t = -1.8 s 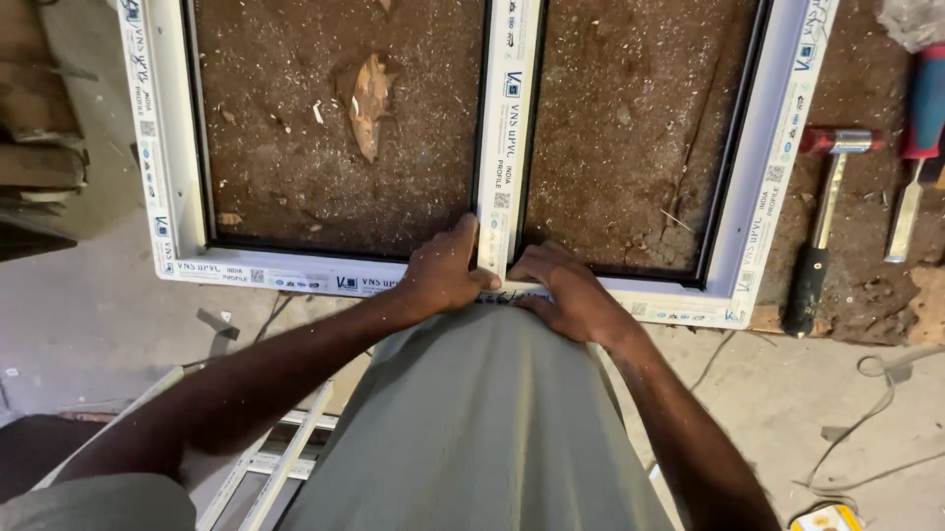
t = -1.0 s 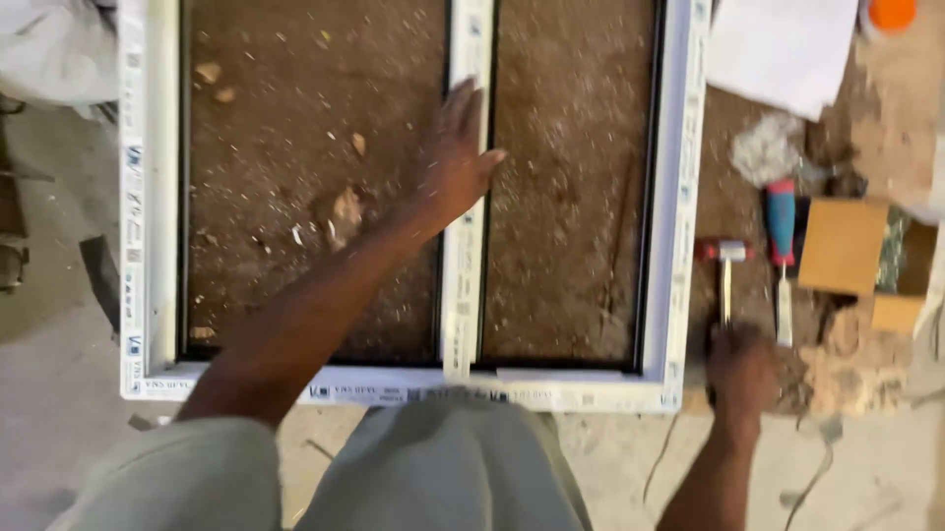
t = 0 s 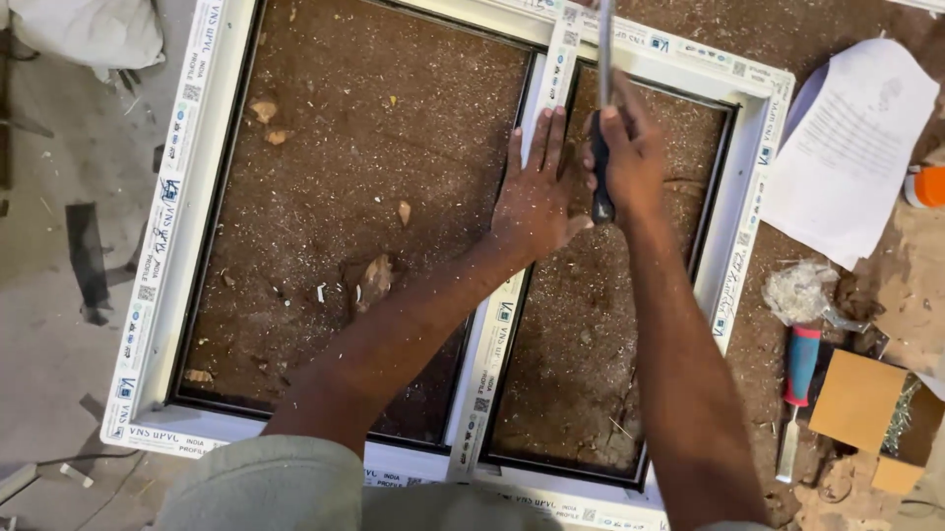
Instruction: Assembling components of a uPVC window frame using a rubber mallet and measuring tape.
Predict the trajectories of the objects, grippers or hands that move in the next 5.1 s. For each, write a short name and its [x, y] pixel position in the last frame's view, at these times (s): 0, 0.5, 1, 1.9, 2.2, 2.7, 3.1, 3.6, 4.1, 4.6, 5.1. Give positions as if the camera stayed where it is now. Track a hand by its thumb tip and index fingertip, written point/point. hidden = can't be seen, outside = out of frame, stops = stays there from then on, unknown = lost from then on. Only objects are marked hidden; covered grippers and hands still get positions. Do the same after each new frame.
red-headed mallet with black grip: [605, 81] [555, 99] [522, 90] [584, 443] outside outside outside outside outside outside outside
left hand: [593, 220]/[575, 130] [582, 231]/[578, 149] [571, 202]/[564, 158] [592, 241]/[569, 222] [583, 362]/[588, 292] [558, 437]/[572, 360] [555, 434]/[572, 364] [554, 439]/[570, 368] [555, 437]/[570, 365] stops
right hand: [606, 116]/[616, 76] [540, 143]/[556, 79] [505, 130]/[527, 91] [581, 487]/[584, 432] outside outside outside outside outside outside outside

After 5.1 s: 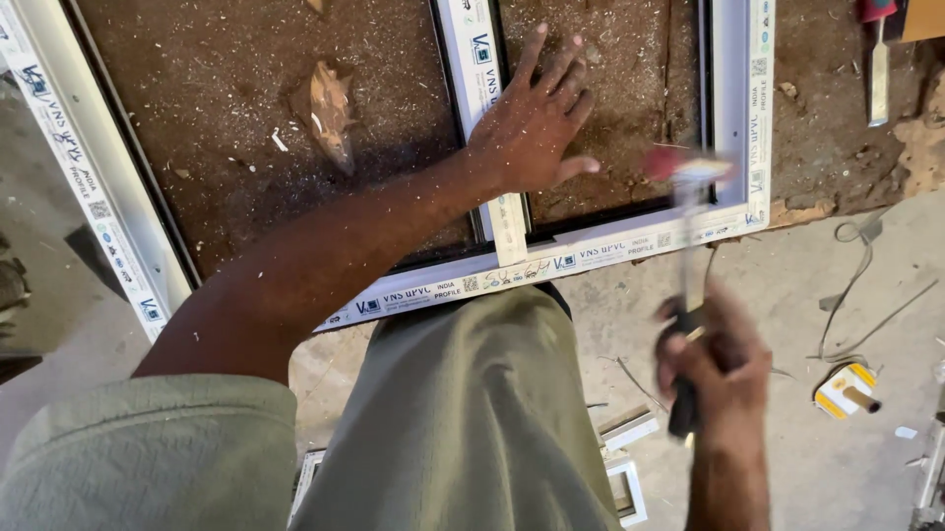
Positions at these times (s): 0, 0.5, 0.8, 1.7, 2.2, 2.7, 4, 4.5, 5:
red-headed mallet with black grip: [691, 283] [791, 228] [799, 159] [817, 79] stops
white uPVC window frame with centre bar: [402, 62] [402, 62] [402, 62] [397, 14] [406, 32] [397, 41] [405, 34] stops
left hand: [599, 171]/[588, 92] [580, 130]/[574, 79] [524, 221]/[500, 160] [514, 262]/[491, 226] [515, 264]/[491, 235] [508, 257]/[482, 235] [499, 222]/[470, 237] [508, 206]/[481, 223] [508, 204]/[486, 222]
right hand: [671, 340]/[690, 284] [764, 265]/[800, 217] [786, 201]/[811, 154] [733, 124]/[764, 97] [734, 120]/[764, 98] [728, 140]/[763, 119] outside unknown

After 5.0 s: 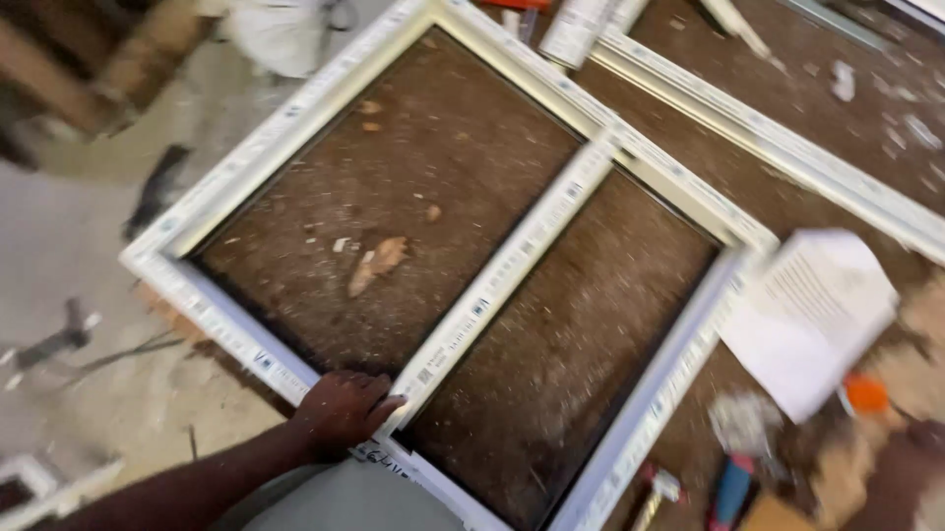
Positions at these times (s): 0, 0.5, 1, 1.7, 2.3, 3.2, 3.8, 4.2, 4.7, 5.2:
orange and white tape measure: [862, 395] [855, 396] [884, 414] outside outside [89, 475] [88, 449] [87, 434] [71, 401] [73, 394]
left hand: [398, 407]/[376, 404] [380, 392]/[359, 393] [390, 384]/[374, 376] [278, 411]/[307, 375] [245, 408]/[274, 382] [277, 191]/[282, 191] [241, 245]/[249, 240] [258, 210]/[274, 183] [267, 189]/[281, 184] [269, 197]/[277, 164]

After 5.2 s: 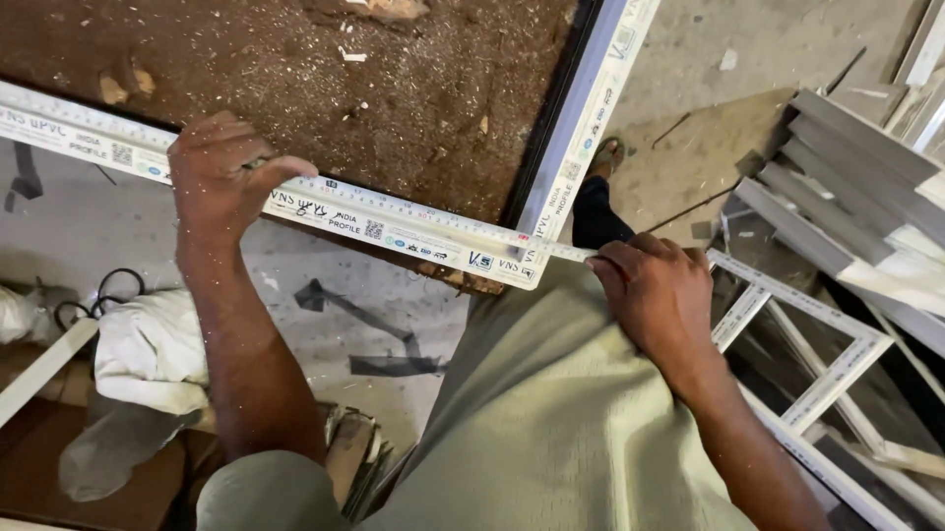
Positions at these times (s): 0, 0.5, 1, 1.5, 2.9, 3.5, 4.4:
orange and white tape measure: [626, 268] [622, 269] [618, 267] [617, 278] [615, 280] [608, 270] [600, 272]
left hand: [319, 171]/[268, 177] [315, 168]/[268, 176] [305, 154]/[251, 177] [300, 143]/[260, 160] [297, 148]/[266, 169] [293, 148]/[242, 173] [291, 143]/[240, 177]
right hand: [593, 265]/[603, 257] [591, 267]/[607, 268] [589, 268]/[606, 270] [587, 264]/[604, 270] [589, 278]/[604, 275] [576, 272]/[589, 259] [566, 269]/[583, 271]

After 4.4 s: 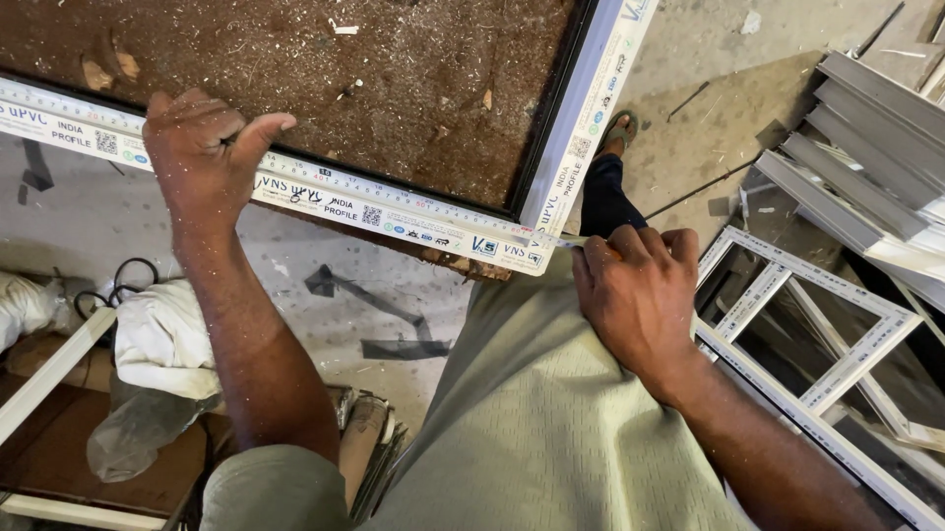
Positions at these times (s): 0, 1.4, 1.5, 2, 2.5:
orange and white tape measure: [613, 257] [612, 256] [617, 253] [765, 133] outside
left hand: [287, 128]/[237, 166] [293, 129]/[237, 162] [291, 128]/[240, 157] outside outside
right hand: [576, 254]/[595, 256] [586, 262]/[599, 267] [586, 261]/[600, 260] [722, 133]/[725, 125] outside

